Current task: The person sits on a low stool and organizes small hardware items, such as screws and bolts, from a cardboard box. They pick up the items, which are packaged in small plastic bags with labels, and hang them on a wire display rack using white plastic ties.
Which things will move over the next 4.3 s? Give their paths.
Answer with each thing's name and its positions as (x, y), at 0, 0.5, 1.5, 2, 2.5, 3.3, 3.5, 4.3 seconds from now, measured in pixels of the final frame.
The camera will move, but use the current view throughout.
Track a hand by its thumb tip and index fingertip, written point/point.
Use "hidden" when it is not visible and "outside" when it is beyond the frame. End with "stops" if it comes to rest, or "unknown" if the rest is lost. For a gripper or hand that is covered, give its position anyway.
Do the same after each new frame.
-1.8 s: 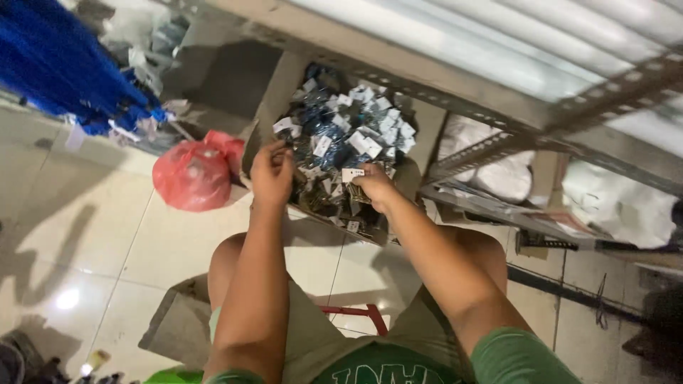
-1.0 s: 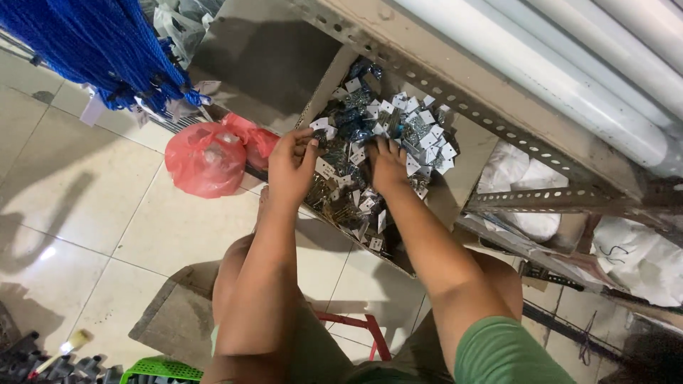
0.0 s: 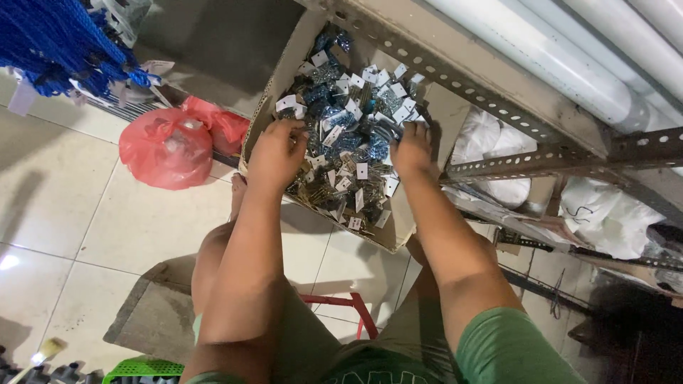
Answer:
small labeled bag of metal washers: hidden hidden hidden hidden hidden (302, 135) (304, 132) (365, 189)
small labeled bag of silver washers: hidden hidden hidden hidden hidden hidden (330, 145) (393, 205)
left hand: (305, 139)/(302, 128) (309, 146)/(305, 134) (307, 159)/(295, 157) (314, 160)/(305, 155) (327, 153)/(316, 155) (298, 130)/(298, 121) (298, 126)/(298, 120) (359, 183)/(356, 167)
right hand: (390, 144)/(400, 131) (343, 162)/(336, 156) (348, 162)/(351, 155) (334, 156)/(345, 161) (346, 155)/(345, 147) (319, 160)/(319, 156) (329, 155)/(330, 153) (407, 208)/(412, 189)

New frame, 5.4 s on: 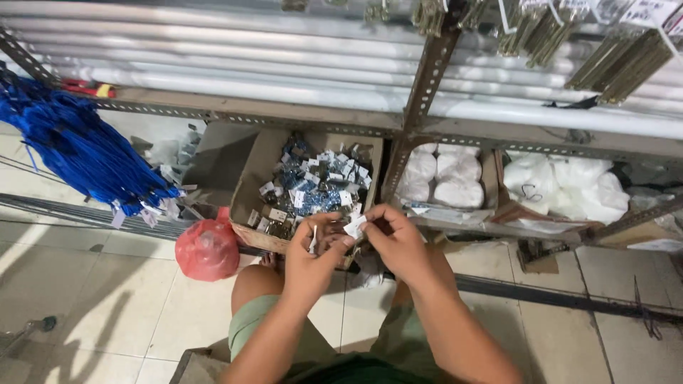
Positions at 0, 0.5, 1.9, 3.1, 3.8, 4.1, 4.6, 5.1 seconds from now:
small labeled bag of metal washers: (315, 241) (285, 189) hidden hidden hidden hidden hidden hidden
small labeled bag of silver washers: (354, 231) (325, 171) (270, 68) (307, 94) (332, 162) (336, 172) (350, 199) (352, 196)
left hand: (349, 238)/(325, 244) (323, 175)/(298, 193) (223, 16)/outside (307, 100)/(305, 98) (330, 165)/(329, 157) (329, 179)/(327, 170) (342, 205)/(346, 204) (340, 197)/(349, 198)
right hand: (365, 228)/(364, 223) (334, 169)/(338, 168) (287, 54)/(289, 59) (319, 84)/(318, 90) (341, 157)/(344, 158) (342, 170)/(346, 169) (361, 200)/(365, 202) (366, 189)/(367, 197)

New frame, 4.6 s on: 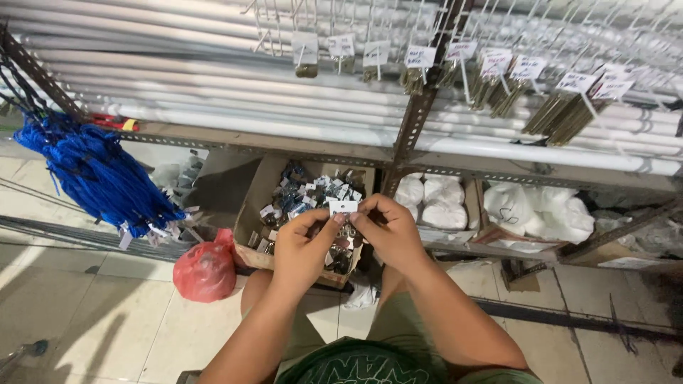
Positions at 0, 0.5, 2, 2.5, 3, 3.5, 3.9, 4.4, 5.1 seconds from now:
small labeled bag of silver washers: (344, 215) (346, 212) (292, 165) (335, 176) (379, 205) (369, 210) (367, 215) stops
labeled bag of long brass bolts: hidden hidden hidden (603, 102) (611, 101) (629, 118) (661, 146) outside outside
left hand: (338, 220)/(340, 219) (336, 213)/(343, 214) (289, 162)/(290, 155) (356, 183)/(347, 179) (401, 210)/(386, 215) (392, 214)/(376, 219) (389, 219)/(372, 224) stops
right hand: (353, 216)/(357, 217) (358, 206)/(359, 213) (450, 165)/(452, 155) (666, 149)/(672, 138) (617, 92)/(622, 88) (641, 97)/(651, 93) (671, 132)/(678, 128) outside outside

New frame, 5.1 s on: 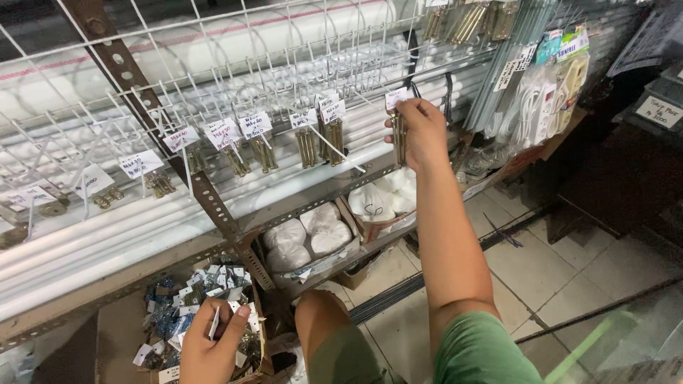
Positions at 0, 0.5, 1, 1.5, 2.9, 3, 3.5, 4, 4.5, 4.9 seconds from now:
small labeled bag of silver washers: (218, 322) (214, 326) (214, 332) (212, 333) (218, 333) (218, 333) (222, 332) stops
labeled bag of long brass bolts: (398, 128) (366, 103) stops
labeled bag of long brass bolts: (335, 133) (335, 133) (333, 133) (335, 136) (338, 139) (338, 139) (344, 149) (349, 152) (351, 154) (354, 163)
left hand: (243, 310)/(230, 328) (240, 312)/(226, 333) (240, 318)/(227, 336) (239, 321)/(226, 338) (243, 322)/(235, 338) (243, 322)/(235, 337) (246, 322)/(240, 337) stops
right hand: (402, 103)/(401, 106) (374, 97)/(386, 90) (331, 121)/(338, 103) (331, 121)/(331, 105) (346, 121)/(336, 102) (346, 120)/(337, 103) (346, 119)/(346, 115) (348, 122)/(347, 119) (353, 124)/(352, 122) (355, 130)/(356, 120)

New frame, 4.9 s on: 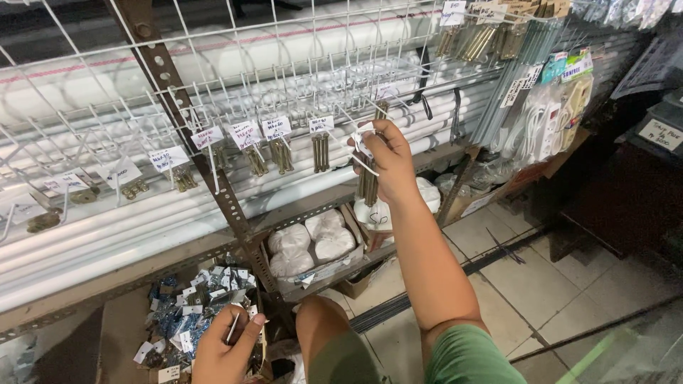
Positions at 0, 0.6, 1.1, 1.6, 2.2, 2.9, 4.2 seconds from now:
small labeled bag of silver washers: (234, 327) (283, 294) (298, 291) (288, 290) (281, 283) (288, 284) (278, 263)
labeled bag of long brass bolts: (368, 166) (329, 258) (314, 269) (315, 271) (381, 209) (388, 147) (357, 120)
left hand: (259, 321)/(250, 333) (315, 302)/(304, 279) (322, 292)/(310, 290) (314, 285)/(298, 290) (308, 275)/(294, 282) (315, 278)/(296, 286) (294, 249)/(296, 256)
right hand: (369, 137)/(370, 128) (325, 239)/(324, 233) (319, 257)/(316, 237) (320, 270)/(321, 260) (389, 199)/(390, 191) (390, 132)/(402, 117) (351, 163)/(367, 153)

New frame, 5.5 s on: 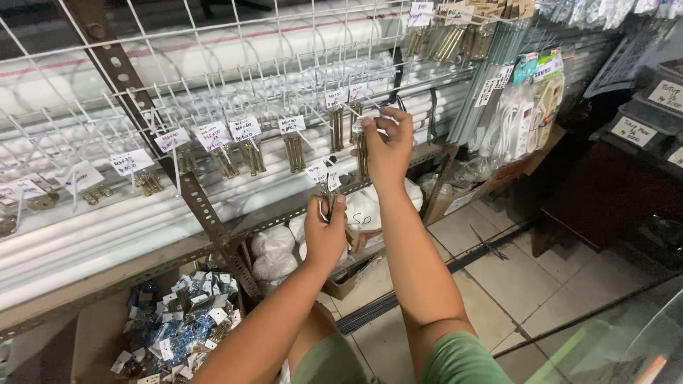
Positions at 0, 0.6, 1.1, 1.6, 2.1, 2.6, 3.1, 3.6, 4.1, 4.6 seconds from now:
small labeled bag of silver washers: (322, 210) (329, 206) (320, 207) (310, 205) (322, 205) (325, 199) (327, 200) (321, 198) (333, 196) (327, 199)
labeled bag of long brass bolts: (363, 149) (366, 146) (345, 129) (339, 116) (340, 123) (340, 123) (340, 123) (340, 123) hidden hidden
labeled bag of long brass bolts: (334, 195) (340, 193) (334, 190) (322, 190) (337, 190) (370, 166) (361, 140) (345, 128) stops
labeled bag of long brass bolts: (322, 190) (331, 184) (320, 185) (310, 185) (326, 185) (325, 182) (327, 180) (332, 173) (369, 165) (369, 146)
left hand: (337, 197)/(329, 215) (346, 191)/(337, 209) (336, 192)/(331, 208) (324, 198)/(323, 203) (337, 195)/(329, 205) (335, 186)/(337, 198) (343, 190)/(336, 200) (335, 183)/(330, 194) (353, 180)/(341, 195) (349, 189)/(335, 200)
right hand: (368, 118)/(377, 111) (369, 121)/(370, 121) (340, 110)/(348, 105) (330, 109)/(342, 89) (343, 179)/(343, 169) (379, 138)/(380, 139) (369, 112)/(369, 113) (361, 128)/(362, 133) (370, 131)/(369, 134) (371, 116)/(379, 119)

